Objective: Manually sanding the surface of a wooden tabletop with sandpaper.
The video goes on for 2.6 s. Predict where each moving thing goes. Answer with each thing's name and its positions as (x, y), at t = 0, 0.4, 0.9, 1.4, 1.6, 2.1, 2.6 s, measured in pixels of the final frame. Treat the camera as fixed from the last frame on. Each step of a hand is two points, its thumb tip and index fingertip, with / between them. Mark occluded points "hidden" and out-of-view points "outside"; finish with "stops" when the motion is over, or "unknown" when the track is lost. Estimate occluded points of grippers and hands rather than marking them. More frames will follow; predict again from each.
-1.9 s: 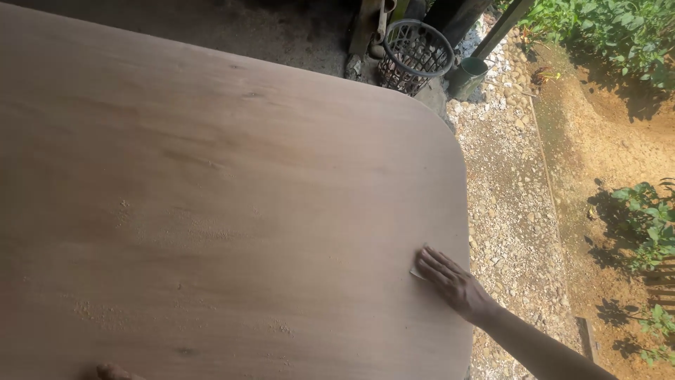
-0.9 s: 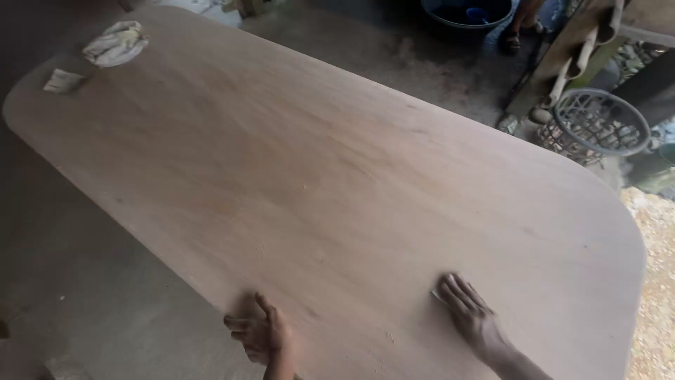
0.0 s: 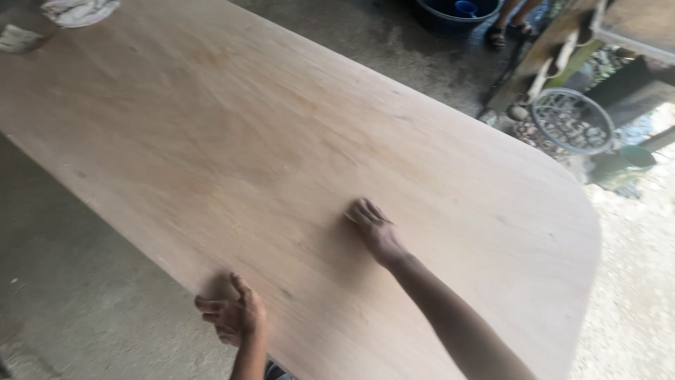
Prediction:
small folded piece of sandpaper: (355, 213) (480, 352) (384, 230) (423, 278) (368, 216) (510, 283) (454, 268)
right hand: (371, 234)/(358, 214) (474, 352)/(466, 325) (406, 254)/(386, 233) (434, 294)/(427, 276) (384, 235)/(375, 216) (524, 295)/(516, 274) (458, 284)/(448, 259)

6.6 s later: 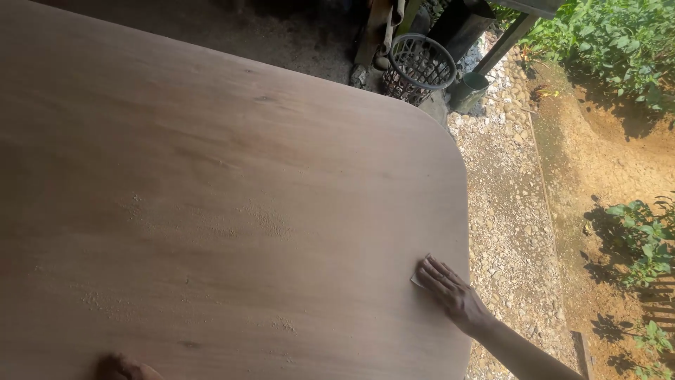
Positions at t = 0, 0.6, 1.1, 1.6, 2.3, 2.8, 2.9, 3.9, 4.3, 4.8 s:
small folded piece of sandpaper: (421, 275) (335, 246) (257, 223) (382, 281) (437, 352) (363, 329) (410, 358) (370, 263) (431, 284) (381, 262)
right hand: (419, 279)/(406, 260) (347, 257)/(329, 241) (275, 240)/(261, 223) (386, 284)/(370, 269) (448, 349)/(423, 341) (372, 338)/(357, 316) (412, 367)/(396, 344) (390, 275)/(373, 266) (440, 278)/(420, 279) (398, 260)/(375, 267)

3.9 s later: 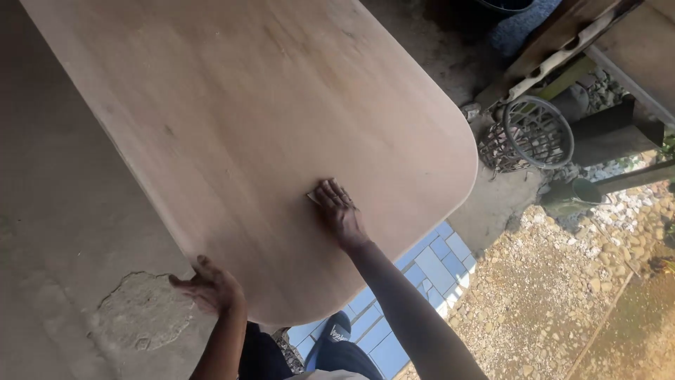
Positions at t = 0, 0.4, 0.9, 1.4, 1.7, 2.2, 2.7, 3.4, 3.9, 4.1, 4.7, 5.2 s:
small folded piece of sandpaper: (319, 195) (346, 245) (325, 199) (313, 160) (343, 215) (315, 153) (355, 208) (341, 225) (356, 254) (345, 242) (329, 189) (354, 204)
left hand: (201, 256)/(169, 280) (244, 236)/(197, 228) (246, 238)/(200, 228) (242, 238)/(194, 227) (243, 240)/(196, 230) (243, 239)/(196, 228) (245, 237)/(198, 227) (251, 238)/(205, 227) stops
right hand: (325, 218)/(319, 200) (358, 248)/(342, 233) (339, 209)/(317, 197) (324, 170)/(310, 162) (350, 219)/(334, 208) (327, 164)/(314, 154) (364, 211)/(350, 201) (367, 248)/(344, 235) (370, 259)/(350, 246) (369, 253)/(346, 241) (344, 206)/(329, 192) (369, 217)/(353, 202)

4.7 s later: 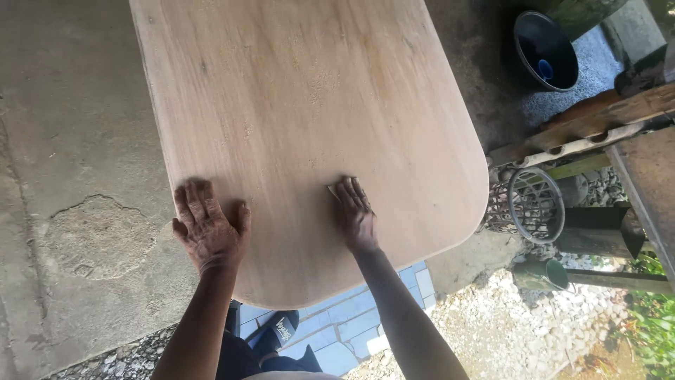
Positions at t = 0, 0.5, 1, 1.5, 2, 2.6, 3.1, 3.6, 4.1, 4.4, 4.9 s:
small folded piece of sandpaper: (340, 190) (359, 213) (367, 239) (367, 215) (367, 182) (386, 186) (424, 241) (414, 217) (409, 193) (405, 188) (418, 227)
left hand: (245, 206)/(203, 179) (246, 206)/(204, 179) (246, 207)/(206, 181) (247, 207)/(205, 179) (246, 209)/(205, 179) (244, 214)/(206, 184) (231, 267)/(196, 300) (231, 269)/(204, 299) (240, 262)/(211, 294) (241, 259)/(211, 295) (246, 261)/(214, 294)
right hand: (349, 212)/(339, 193) (368, 232)/(358, 211) (380, 254)/(373, 233) (380, 240)/(372, 216) (370, 204)/(361, 186) (393, 204)/(385, 186) (428, 247)/(415, 229) (414, 227)/(407, 210) (411, 203)/(402, 188) (409, 198)/(399, 185) (420, 232)/(410, 221)

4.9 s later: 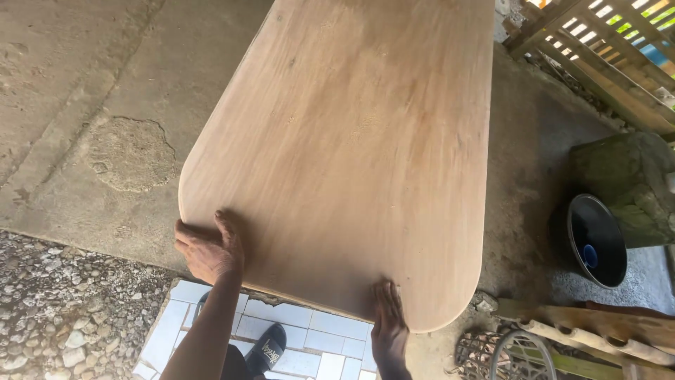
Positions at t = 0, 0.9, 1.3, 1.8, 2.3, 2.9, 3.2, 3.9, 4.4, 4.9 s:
small folded piece of sandpaper: (385, 291) (399, 219) (382, 279) (385, 277) (403, 200) (388, 218) (372, 273) (395, 255) (387, 286) (392, 274)
right hand: (384, 299)/(380, 281) (394, 231)/(390, 220) (382, 285)/(377, 266) (386, 286)/(377, 259) (398, 209)/(395, 200) (380, 233)/(381, 221) (376, 282)/(370, 264) (393, 266)/(388, 250) (394, 288)/(385, 271) (397, 280)/(392, 259)

